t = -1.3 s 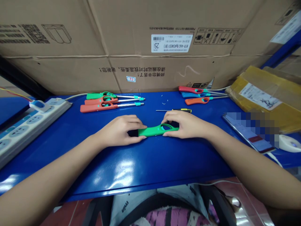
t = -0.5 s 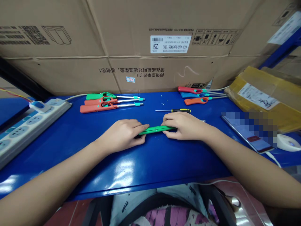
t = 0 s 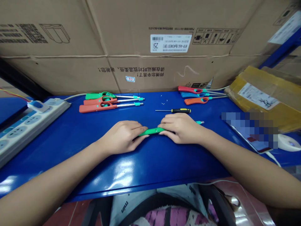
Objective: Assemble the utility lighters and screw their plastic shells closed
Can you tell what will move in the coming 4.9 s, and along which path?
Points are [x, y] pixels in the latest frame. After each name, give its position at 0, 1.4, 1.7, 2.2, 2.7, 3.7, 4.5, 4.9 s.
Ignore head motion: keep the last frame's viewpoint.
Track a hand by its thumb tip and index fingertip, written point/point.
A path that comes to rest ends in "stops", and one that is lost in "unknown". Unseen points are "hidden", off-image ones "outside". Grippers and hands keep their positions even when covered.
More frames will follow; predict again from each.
green utility lighter: [153, 131] [152, 123] [153, 128] [152, 123] [151, 121] [150, 122] [152, 125] [152, 126]
left hand: [148, 136]/[150, 132] [151, 125]/[152, 120] [149, 134]/[155, 128] [144, 128]/[148, 122] [144, 125]/[146, 120] [147, 131]/[149, 120] [147, 127]/[148, 125] [146, 115]/[147, 132]
right hand: [160, 133]/[159, 131] [159, 126]/[152, 121] [159, 131]/[154, 130] [166, 123]/[161, 125] [166, 122]/[169, 123] [160, 125]/[157, 118] [161, 124]/[164, 126] [158, 127]/[159, 127]

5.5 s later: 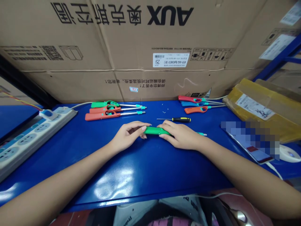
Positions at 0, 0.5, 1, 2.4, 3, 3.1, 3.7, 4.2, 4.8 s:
green utility lighter: [155, 131] [160, 137] [163, 136] [162, 136] [162, 136] [163, 137] [162, 136] [171, 146] [169, 146]
black and yellow screwdriver: [178, 119] [174, 119] [181, 113] [173, 115] [172, 118] [172, 118] [173, 120] [179, 126] [176, 127]
left hand: [149, 129]/[151, 127] [148, 133]/[152, 132] [150, 142]/[154, 133] [148, 133]/[149, 124] [150, 136]/[152, 127] [150, 136]/[152, 128] [153, 144]/[155, 126] [164, 159]/[164, 146] [163, 158]/[164, 145]
right hand: [161, 135]/[159, 132] [175, 119]/[172, 117] [184, 116]/[183, 116] [175, 109]/[177, 109] [174, 111]/[176, 111] [173, 111]/[175, 112] [172, 115]/[176, 114] [173, 119]/[181, 116] [168, 123]/[174, 120]

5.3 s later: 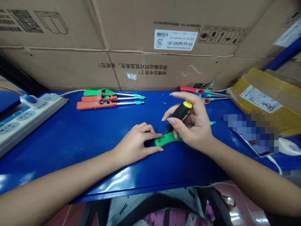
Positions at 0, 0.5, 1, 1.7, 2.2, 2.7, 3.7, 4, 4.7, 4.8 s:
black and yellow screwdriver: [176, 117] [164, 118] [163, 117] [163, 121] [165, 124] [168, 121] [160, 127] [164, 122] [167, 122] [162, 124]
right hand: [168, 120]/[169, 100] [153, 126]/[154, 111] [165, 116]/[149, 93] [167, 123]/[146, 103] [162, 129]/[153, 115] [164, 124]/[154, 109] [168, 129]/[146, 120] [161, 129]/[151, 113] [157, 129]/[157, 113] [163, 127]/[152, 115]

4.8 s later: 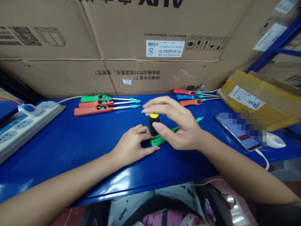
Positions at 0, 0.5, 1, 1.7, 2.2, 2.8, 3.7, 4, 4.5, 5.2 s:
green utility lighter: [164, 138] [165, 137] [164, 138] [166, 136] [166, 136] [155, 140] [141, 122] [146, 125] [146, 125] [145, 131]
black and yellow screwdriver: [153, 125] [158, 120] [158, 122] [154, 128] [155, 126] [165, 108] [165, 111] stops
left hand: [158, 147]/[157, 140] [159, 147]/[158, 137] [159, 148]/[157, 139] [158, 146]/[158, 140] [157, 146]/[156, 141] [150, 152]/[151, 137] [138, 126]/[139, 125] [142, 129]/[144, 128] [141, 129]/[144, 128] [145, 139]/[149, 133]
right hand: [154, 127]/[144, 117] [161, 117]/[145, 106] [152, 125]/[145, 112] [157, 129]/[134, 120] [151, 135]/[142, 124] [168, 110]/[165, 107] [173, 120]/[172, 123] [167, 124]/[164, 121] [163, 129]/[159, 120] [160, 128]/[159, 125]

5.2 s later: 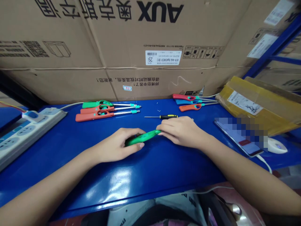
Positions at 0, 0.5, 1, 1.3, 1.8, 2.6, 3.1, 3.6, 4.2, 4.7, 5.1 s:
green utility lighter: [145, 137] [142, 146] [139, 142] [139, 141] [139, 150] [139, 150] [147, 135] [148, 136] [147, 134] [148, 133] [146, 132]
left hand: [145, 145]/[148, 139] [151, 150]/[152, 146] [146, 145]/[144, 145] [146, 144]/[142, 146] [152, 152]/[142, 163] [152, 152]/[143, 164] [147, 138]/[146, 139] [150, 141]/[150, 134] [146, 139]/[148, 134] [145, 138]/[146, 132] [147, 137]/[146, 133]
right hand: [160, 133]/[158, 131] [155, 139]/[152, 137] [163, 137]/[157, 129] [162, 135]/[162, 135] [159, 145]/[159, 148] [155, 147]/[156, 149] [163, 132]/[162, 128] [150, 141]/[150, 131] [158, 137]/[158, 132] [167, 130]/[167, 131] [161, 130]/[156, 129]

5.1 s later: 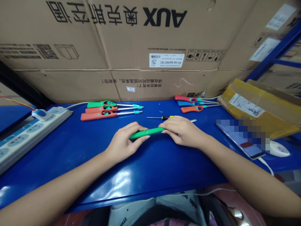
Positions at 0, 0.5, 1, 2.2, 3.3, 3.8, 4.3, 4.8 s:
green utility lighter: [150, 132] [157, 126] [188, 112] [194, 113] stops
orange utility lighter: [100, 116] [100, 116] [98, 116] [103, 138] [153, 149] [157, 151] stops
orange plastic shell half: hidden hidden hidden hidden [151, 146] [152, 131] stops
left hand: [150, 137]/[148, 133] [143, 124]/[145, 121] [111, 119]/[112, 112] [105, 137]/[114, 134] [142, 155]/[146, 150] [145, 133]/[149, 130] [147, 140]/[150, 136] [150, 158]/[151, 151]
right hand: [163, 131]/[159, 129] [163, 127]/[158, 120] [192, 115]/[187, 112] [167, 125]/[162, 121] [173, 157]/[175, 147] [163, 131]/[164, 131] [161, 140]/[161, 135] [162, 135]/[164, 133]

